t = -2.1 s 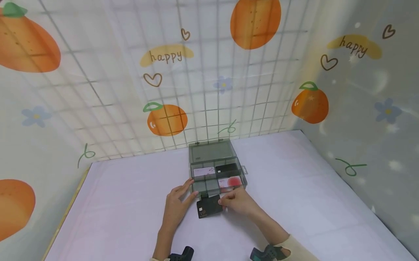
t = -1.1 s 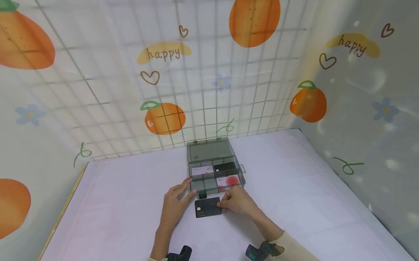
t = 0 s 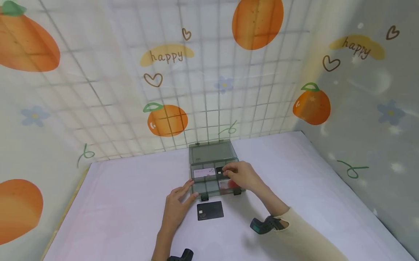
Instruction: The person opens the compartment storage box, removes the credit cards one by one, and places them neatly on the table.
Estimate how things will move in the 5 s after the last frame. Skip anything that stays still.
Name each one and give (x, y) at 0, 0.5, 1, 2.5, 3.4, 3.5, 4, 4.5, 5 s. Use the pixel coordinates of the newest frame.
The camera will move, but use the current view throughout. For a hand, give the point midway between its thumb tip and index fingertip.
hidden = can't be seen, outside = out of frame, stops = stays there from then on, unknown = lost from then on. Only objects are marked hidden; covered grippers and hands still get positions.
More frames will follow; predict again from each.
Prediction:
pale pink floral card: (204, 173) (204, 173) (204, 173) (202, 173) (201, 171) (201, 171) (202, 166) (215, 165) (228, 176)
right hand: (223, 171) (210, 169) (207, 169) (212, 166) (209, 164) (208, 164) (209, 161) (224, 160) (237, 170)

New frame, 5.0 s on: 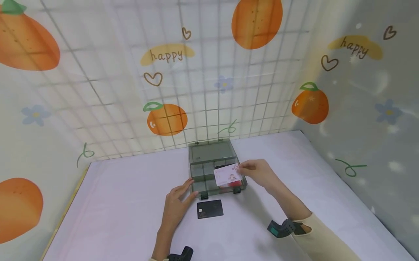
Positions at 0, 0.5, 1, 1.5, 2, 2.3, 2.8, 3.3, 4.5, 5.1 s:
pale pink floral card: (227, 175) (234, 188) (236, 198) (237, 202) (237, 204) stops
left hand: (194, 186) (194, 186) (194, 186) (194, 186) (194, 186) (194, 186) (194, 186) (194, 186) (222, 184) (216, 174)
right hand: (236, 168) (243, 183) (245, 192) (246, 196) (245, 199) (246, 201) (247, 196) (241, 173) stops

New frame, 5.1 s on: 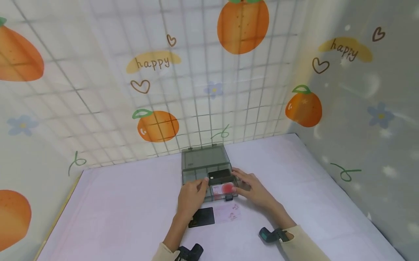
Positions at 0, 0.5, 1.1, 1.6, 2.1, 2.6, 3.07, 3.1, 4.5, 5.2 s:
white card with red circles: (223, 188) (223, 188) (223, 188) (223, 188) (223, 188) (223, 189) (224, 188) (224, 188) (218, 185) (207, 187)
left hand: (207, 181) (210, 179) (209, 178) (208, 177) (206, 177) (207, 178) (208, 178) (208, 178) (207, 185) (195, 190)

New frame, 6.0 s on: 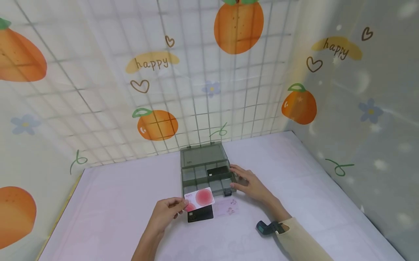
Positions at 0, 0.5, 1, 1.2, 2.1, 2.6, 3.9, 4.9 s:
white card with red circles: (199, 199) (197, 208) (195, 213) (196, 215) (197, 223) (198, 225) (200, 229) (201, 230)
left hand: (187, 202) (185, 209) (183, 215) (183, 218) (184, 225) (186, 226) (187, 230) (182, 209)

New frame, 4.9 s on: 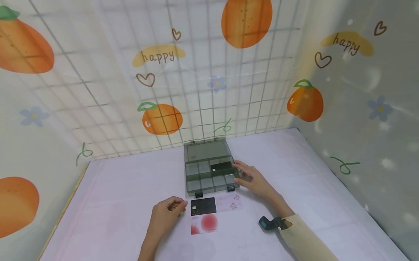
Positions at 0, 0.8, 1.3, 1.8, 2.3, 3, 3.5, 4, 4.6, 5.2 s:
left hand: (186, 204) (202, 169) (217, 167) (210, 165) (209, 161) (210, 160) (210, 159) (210, 159) (213, 161) (217, 160)

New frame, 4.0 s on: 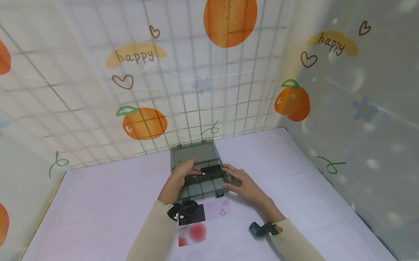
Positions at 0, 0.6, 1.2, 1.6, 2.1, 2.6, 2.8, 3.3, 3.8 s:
black credit card: (211, 170) (211, 169) (212, 168) (208, 165) (204, 168) (209, 186) (213, 195) (219, 213) (222, 223)
left hand: (197, 164) (200, 165) (205, 165) (198, 163) (191, 169) (196, 187) (199, 195) (206, 213) (209, 222)

